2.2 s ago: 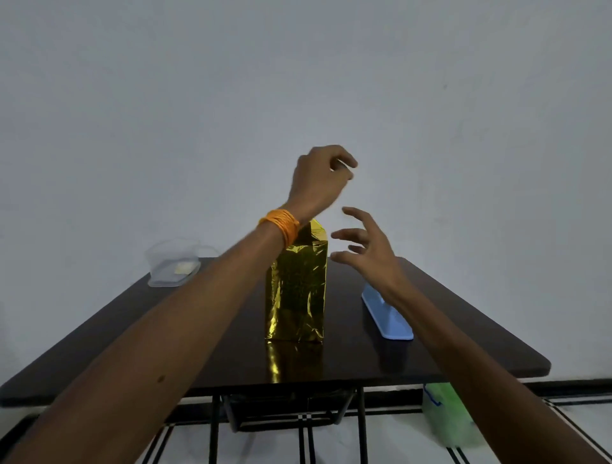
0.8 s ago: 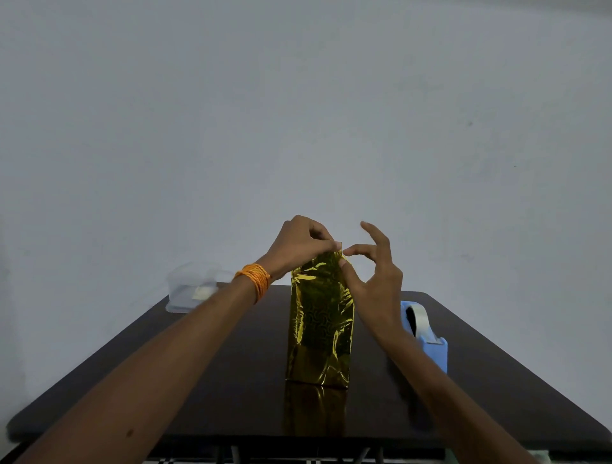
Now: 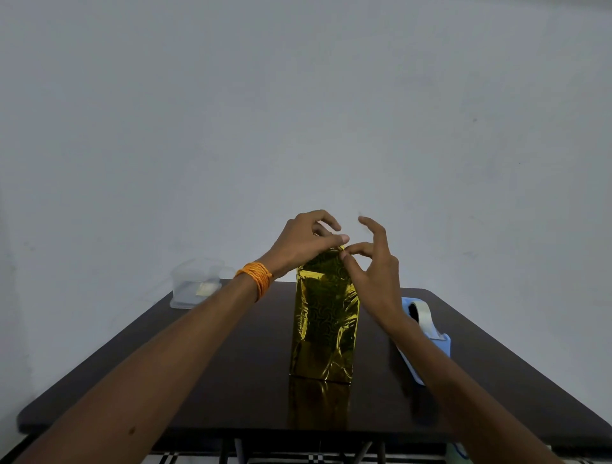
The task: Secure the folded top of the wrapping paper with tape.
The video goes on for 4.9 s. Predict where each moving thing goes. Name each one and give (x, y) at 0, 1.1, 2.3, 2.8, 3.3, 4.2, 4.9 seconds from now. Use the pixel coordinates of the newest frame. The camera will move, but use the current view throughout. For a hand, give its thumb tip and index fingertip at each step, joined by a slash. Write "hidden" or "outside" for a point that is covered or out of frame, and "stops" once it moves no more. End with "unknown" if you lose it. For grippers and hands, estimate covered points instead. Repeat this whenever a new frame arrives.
piece of clear tape: (361, 215) (371, 241) hidden hidden hidden (357, 236) (336, 256)
left hand: (347, 235)/(341, 231) (342, 244)/(339, 247) (328, 236)/(322, 234) (310, 255)/(310, 243) (320, 259)/(334, 259) (315, 259)/(330, 261) (314, 257)/(330, 261)
right hand: (341, 252)/(361, 218) (364, 280)/(369, 246) (336, 267)/(357, 241) (337, 267)/(356, 243) (337, 267)/(358, 243) (360, 242)/(355, 232) (335, 258)/(322, 228)

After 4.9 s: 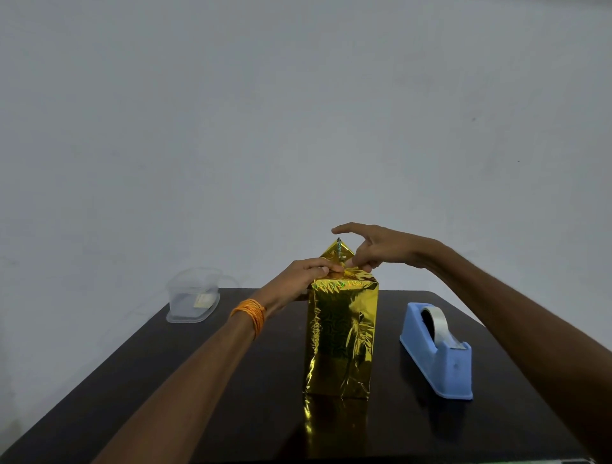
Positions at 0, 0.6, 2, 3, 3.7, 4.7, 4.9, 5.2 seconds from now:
left hand: (325, 266)/(341, 269) (325, 266)/(340, 269) (345, 275)/(326, 246) (437, 330)/(444, 322) (454, 370)/(434, 350) stops
right hand: (348, 266)/(332, 234) (354, 267)/(354, 242) (353, 274)/(357, 262) (465, 330)/(479, 341) (448, 341)/(459, 346) (461, 354)/(473, 364) (459, 356)/(469, 371) (458, 359)/(467, 376)

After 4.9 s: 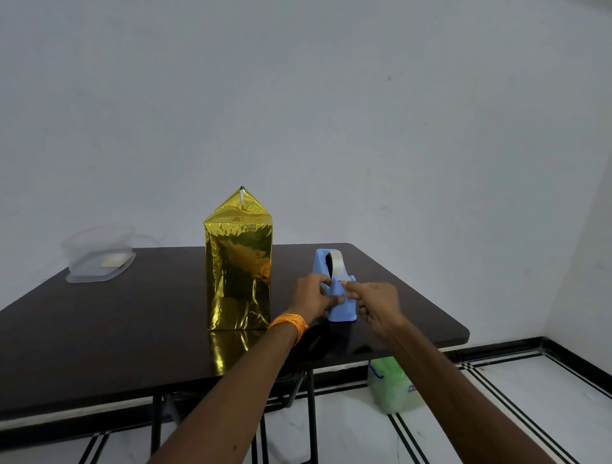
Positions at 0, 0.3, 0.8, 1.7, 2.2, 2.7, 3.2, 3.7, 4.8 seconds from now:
piece of clear tape: (343, 282) (342, 288) (352, 274) (317, 251) (278, 208) (225, 199) (223, 208) (224, 218) hidden
left hand: (343, 300)/(331, 285) (343, 301)/(331, 284) (329, 299)/(326, 277) (321, 246)/(318, 247) (276, 202)/(274, 204) (224, 199)/(218, 201) (229, 215)/(221, 213) (225, 216)/(216, 211) (218, 213)/(223, 222)
right hand: (345, 286)/(351, 297) (344, 289)/(351, 302) (354, 278)/(352, 290) (341, 232)/(317, 255) (308, 229)/(311, 231) (240, 215)/(256, 211) (241, 217)/(254, 214) stops

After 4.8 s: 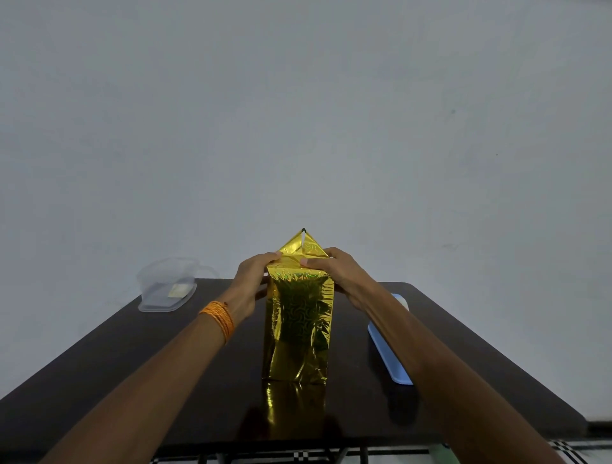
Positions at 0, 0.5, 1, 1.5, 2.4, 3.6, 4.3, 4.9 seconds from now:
gold foil-wrapped box: (299, 316) (298, 316) (293, 315) (282, 321) (281, 310) (281, 317) (280, 311) (280, 311)
left hand: (278, 254)/(281, 262) (281, 255)/(283, 265) (271, 250)/(276, 269) (260, 253)/(270, 279) (266, 257)/(266, 260) (256, 254)/(274, 257) (318, 252)/(322, 248) (413, 351)/(399, 337)
right hand: (300, 261)/(310, 257) (301, 258)/(313, 255) (290, 274)/(299, 260) (270, 291)/(306, 256) (297, 251)/(298, 258) (298, 261)/(297, 253) (344, 238)/(338, 237) (420, 323)/(425, 340)

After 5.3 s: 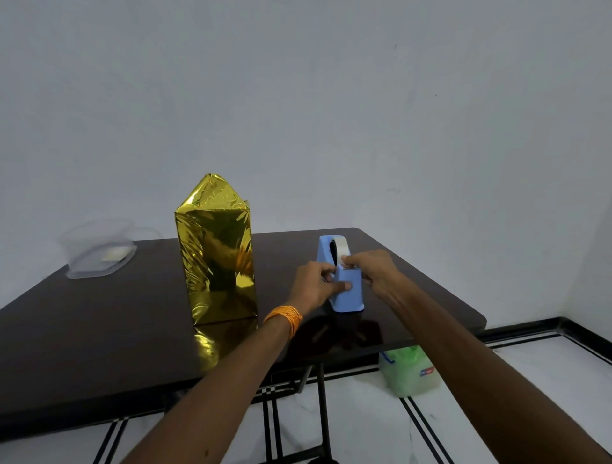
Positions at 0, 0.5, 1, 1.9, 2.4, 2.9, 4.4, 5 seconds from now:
piece of clear tape: hidden hidden (353, 284) (240, 167) (236, 161) (241, 172) (238, 184) (260, 170)
left hand: (350, 285)/(340, 280) (350, 284)/(336, 271) (348, 287)/(336, 274) (183, 176)/(187, 178) (199, 199)/(197, 205) (196, 204)/(201, 197) (247, 227)/(228, 201) (249, 234)/(224, 206)
right hand: (341, 263)/(347, 267) (345, 256)/(351, 270) (356, 281)/(364, 298) (232, 196)/(240, 170) (228, 185)/(237, 165) (231, 201)/(240, 174) (230, 206)/(237, 188) (260, 171)/(262, 172)

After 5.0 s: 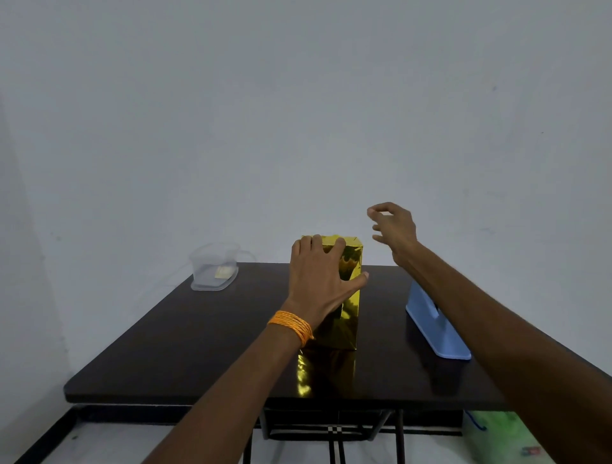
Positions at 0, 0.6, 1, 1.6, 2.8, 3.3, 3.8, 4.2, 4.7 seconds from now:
piece of clear tape: (369, 210) (327, 218) (319, 227) (325, 237) hidden hidden hidden hidden hidden
left hand: (365, 270)/(339, 241) (365, 273)/(339, 238) (365, 276)/(340, 237) (363, 275)/(342, 235) (319, 220)/(309, 206) (320, 235)/(320, 235) (304, 231)/(314, 233) (307, 267)/(305, 258) (307, 263)/(308, 273)
right hand: (370, 211)/(371, 212) (332, 214)/(329, 179) (323, 225)/(316, 194) (322, 236)/(322, 212) (330, 235)/(332, 232) (331, 238)/(332, 236) (348, 228)/(341, 232) (349, 274)/(350, 259) (348, 264)/(342, 269)

